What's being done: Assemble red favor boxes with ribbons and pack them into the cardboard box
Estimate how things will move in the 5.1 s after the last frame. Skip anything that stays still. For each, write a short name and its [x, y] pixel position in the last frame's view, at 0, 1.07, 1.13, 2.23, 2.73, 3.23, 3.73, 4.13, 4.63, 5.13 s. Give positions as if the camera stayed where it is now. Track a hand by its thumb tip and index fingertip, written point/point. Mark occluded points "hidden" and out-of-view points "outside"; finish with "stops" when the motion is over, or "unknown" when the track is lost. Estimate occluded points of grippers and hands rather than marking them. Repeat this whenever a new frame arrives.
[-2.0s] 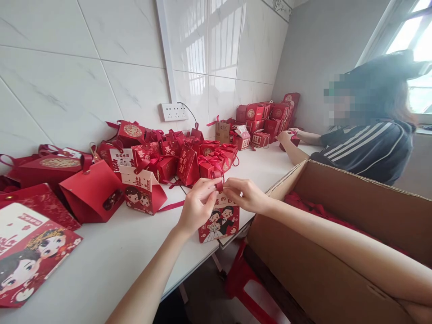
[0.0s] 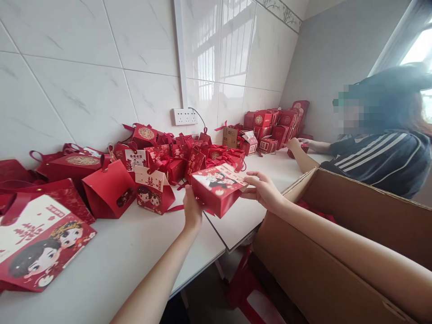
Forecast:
red favor box with full-length bride and groom cartoon: [218, 188] [398, 226] [410, 252] hidden hidden hidden hidden hidden hidden hidden
red and cream favor box with two cartoon faces: [153, 191] [153, 191] [153, 191] [153, 191] [153, 191] [145, 211] [141, 233] [139, 242] [137, 244] [138, 247]
left hand: [190, 183]/[202, 187] [231, 209]/[229, 211] [230, 209]/[228, 211] [229, 213]/[229, 219] [130, 235]/[132, 244] [106, 216]/[93, 205] [104, 215]/[111, 221] [102, 217]/[94, 214] [108, 222]/[109, 207] [104, 222]/[108, 204]
right hand: [243, 179]/[247, 176] [430, 209]/outside [422, 230]/outside unknown

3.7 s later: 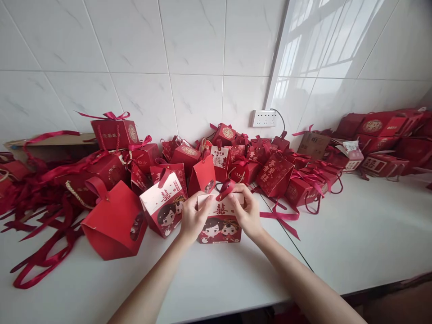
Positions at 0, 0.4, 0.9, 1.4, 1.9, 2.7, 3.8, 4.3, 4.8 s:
red and cream favor box with two cartoon faces: [219, 219] [219, 226] [218, 228] [218, 230] [220, 229] [220, 225] [218, 231] stops
left hand: [213, 197]/[214, 203] [215, 199]/[210, 194] [218, 204]/[222, 192] [215, 203]/[223, 190] [215, 204]/[223, 191] [217, 204]/[220, 191] [214, 205]/[224, 193] [213, 205]/[223, 191] [214, 204]/[218, 188]
right hand: [229, 194]/[228, 195] [222, 204]/[220, 201] [225, 206]/[221, 199] [223, 205]/[222, 200] [222, 205]/[221, 199] [228, 203]/[223, 201] stops

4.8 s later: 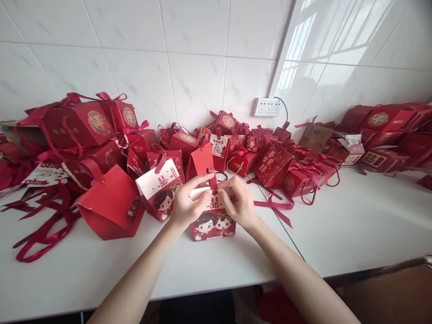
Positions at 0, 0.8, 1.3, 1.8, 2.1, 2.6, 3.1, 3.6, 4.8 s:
left hand: [210, 190]/[214, 174] [213, 190]/[216, 180] [212, 189]/[217, 180] [212, 189]/[215, 180] [212, 190]/[213, 178] [213, 191]/[212, 171] [211, 191]/[215, 183] [214, 188]/[218, 185] [213, 188]/[209, 182]

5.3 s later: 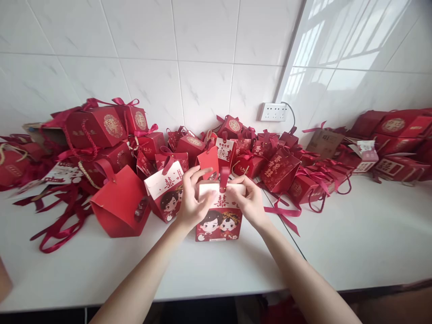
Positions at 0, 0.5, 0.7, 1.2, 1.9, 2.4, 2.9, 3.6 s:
red and cream favor box with two cartoon faces: [219, 214] [234, 187] [231, 182] [225, 188] [225, 190] [233, 179] [239, 187] [230, 188]
left hand: [218, 193]/[203, 171] [231, 207]/[213, 175] [228, 206]/[205, 171] [220, 195]/[205, 171] [200, 180]/[205, 183] [218, 192]/[206, 172] [228, 206]/[220, 185] [225, 202]/[210, 177]
right hand: [230, 186]/[233, 186] [257, 170]/[253, 170] [244, 175]/[241, 172] [233, 183]/[225, 178] [235, 179]/[231, 180] [256, 171]/[253, 177] [261, 173]/[254, 179] [254, 173]/[246, 170]

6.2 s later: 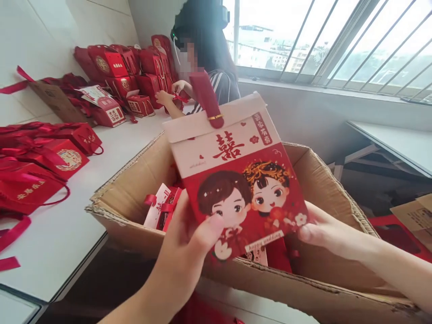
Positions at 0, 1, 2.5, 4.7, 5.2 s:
red and cream favor box with two cartoon faces: [236, 178] [244, 203] [269, 206] hidden hidden
left hand: [217, 213]/[211, 183] [210, 186]/[221, 197] [224, 224]/[223, 212] unknown

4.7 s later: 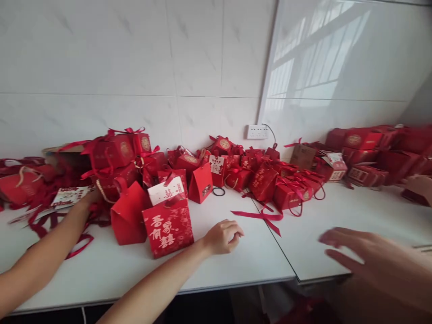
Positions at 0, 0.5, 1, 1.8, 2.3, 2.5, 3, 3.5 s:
red floral favor box with large gold characters: [169, 227] [172, 230] [252, 219] [233, 199] stops
red hexagonal favor box with gold emblem and ribbon bow: [112, 153] [112, 153] [112, 153] [97, 148] [217, 231] [239, 239] [259, 233] [343, 283]
left hand: [238, 234]/[244, 237] [234, 241]/[240, 240] [216, 222]/[223, 221] [117, 151]/[68, 133] [227, 256]/[202, 223] [263, 323]/[255, 271] [205, 236]/[204, 225] [282, 281]/[275, 234]
right hand: [315, 245]/[310, 242] [182, 210]/[182, 212] [263, 209]/[266, 208] [230, 239]/[219, 215] [242, 243]/[249, 217] [246, 251]/[253, 217] [277, 214]/[263, 230] outside/[350, 244]

